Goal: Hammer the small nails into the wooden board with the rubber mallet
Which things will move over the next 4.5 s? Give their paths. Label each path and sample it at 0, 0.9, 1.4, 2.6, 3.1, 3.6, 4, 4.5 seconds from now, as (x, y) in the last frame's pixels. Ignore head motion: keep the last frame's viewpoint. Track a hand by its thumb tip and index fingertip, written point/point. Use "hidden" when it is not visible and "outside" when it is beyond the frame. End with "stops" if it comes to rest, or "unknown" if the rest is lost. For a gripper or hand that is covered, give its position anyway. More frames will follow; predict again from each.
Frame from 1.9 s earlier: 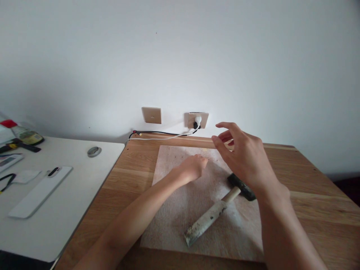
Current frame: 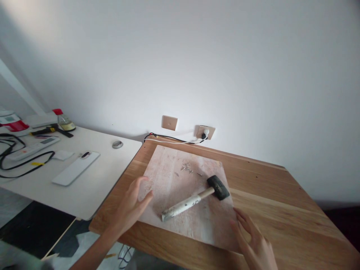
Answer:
black rubber mallet with pale handle: (200, 197) (200, 197) (200, 197) (200, 197) (230, 212) (246, 219) (237, 218) (234, 205)
square wooden board: (185, 191) (157, 187) (203, 193) (207, 200) stops
left hand: (149, 190)/(147, 181) (120, 177)/(116, 171) (163, 193)/(165, 186) (195, 178)/(198, 180) (191, 162)/(191, 165) (187, 161)/(189, 164) (187, 162)/(190, 166) (199, 171)/(198, 168)
right hand: (234, 221)/(232, 212) (201, 214)/(197, 202) (254, 224)/(251, 214) (231, 179)/(228, 177) (224, 207)/(225, 207) (240, 211)/(245, 204) (232, 210)/(231, 207) (226, 198)/(225, 202)

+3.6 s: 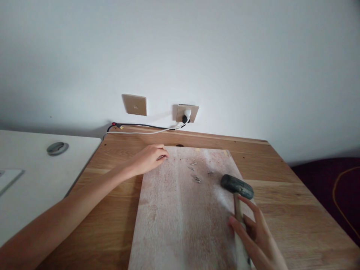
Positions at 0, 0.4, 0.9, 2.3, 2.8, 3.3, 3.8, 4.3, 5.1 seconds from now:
black rubber mallet with pale handle: (239, 218) (228, 218) (239, 223) (134, 168) (143, 174) (135, 170) (134, 171) (131, 170) (152, 164)
left hand: (165, 157)/(168, 160) (165, 158)/(170, 161) (178, 177)/(178, 169) (128, 177)/(124, 189) (134, 183)/(134, 186) (127, 180)/(122, 192) (126, 183)/(128, 188) (126, 181)/(125, 192) (142, 174)/(143, 176)
right hand: (233, 213)/(236, 198) (223, 213)/(221, 204) (218, 209)/(216, 211) (169, 162)/(169, 157) (198, 169)/(194, 171) (195, 166)/(193, 170) (189, 173)/(182, 175) (178, 159)/(172, 161) (197, 155)/(194, 152)

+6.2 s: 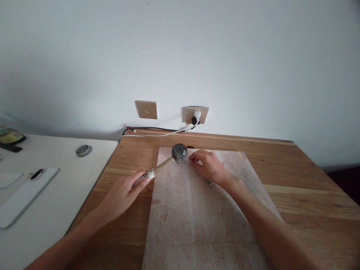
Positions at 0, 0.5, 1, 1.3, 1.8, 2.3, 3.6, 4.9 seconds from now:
black rubber mallet with pale handle: (158, 169) (163, 166) (164, 166) (165, 166) (165, 165) (169, 164) (164, 163) (179, 165)
left hand: (149, 179)/(151, 180) (155, 176)/(153, 183) (156, 175)/(153, 183) (158, 175)/(153, 185) (158, 174)/(154, 182) (162, 174)/(158, 182) (156, 173)/(151, 183) (172, 172)/(169, 176)
right hand: (194, 161)/(189, 162) (194, 161)/(188, 157) (194, 161)/(188, 155) (193, 161)/(188, 155) (195, 161)/(189, 154) (196, 159)/(197, 149) (205, 159)/(203, 159) (223, 167)/(221, 165)

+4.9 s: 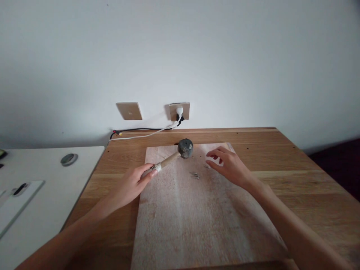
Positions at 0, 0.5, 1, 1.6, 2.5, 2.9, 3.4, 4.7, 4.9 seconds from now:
black rubber mallet with pale handle: (164, 163) (158, 164) (154, 165) (154, 164) (173, 160) (166, 161) (160, 163) (180, 158) (179, 157)
left hand: (157, 171)/(157, 175) (151, 173)/(149, 182) (146, 174)/(139, 186) (147, 173)/(141, 184) (166, 168)/(161, 176) (159, 169)/(156, 178) (152, 173)/(149, 183) (172, 167)/(166, 176) (173, 165)/(166, 175)
right hand: (208, 160)/(207, 158) (202, 158)/(198, 160) (197, 156)/(189, 156) (196, 156)/(189, 156) (198, 171)/(196, 173) (201, 167)/(201, 172) (208, 154)/(202, 153) (203, 155)/(203, 156) (203, 155)/(202, 156)

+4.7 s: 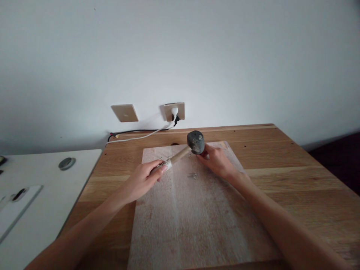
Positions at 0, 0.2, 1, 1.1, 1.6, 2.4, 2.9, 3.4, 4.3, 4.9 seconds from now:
black rubber mallet with pale handle: (174, 159) (174, 158) (177, 161) (175, 161) (169, 158) (169, 160) (177, 156) (185, 155) (174, 156) (164, 158)
left hand: (167, 168)/(161, 177) (167, 166)/(162, 176) (171, 168)/(165, 177) (169, 168)/(164, 177) (162, 166)/(160, 174) (162, 168)/(161, 175) (169, 164)/(165, 173) (177, 162)/(172, 171) (168, 164)/(165, 171) (158, 166)/(155, 174)
right hand: (200, 154)/(199, 155) (199, 155)/(199, 155) (201, 169)/(199, 171) (197, 175)/(194, 177) (214, 153)/(208, 154) (209, 154)/(203, 154) (207, 154)/(203, 148) (211, 157)/(213, 140) (197, 176)/(195, 179) (221, 154)/(215, 154)

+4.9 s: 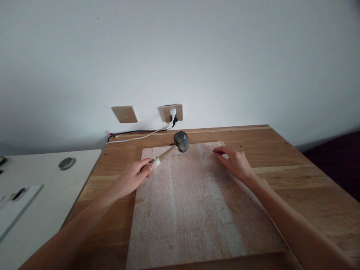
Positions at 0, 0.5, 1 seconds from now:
black rubber mallet with pale handle: (162, 157) (172, 156) (198, 157)
left hand: (156, 165)/(153, 173) (165, 163)/(163, 171) (192, 162)/(188, 169)
right hand: (217, 154)/(212, 154) (213, 154)/(211, 150) (226, 160)/(228, 152)

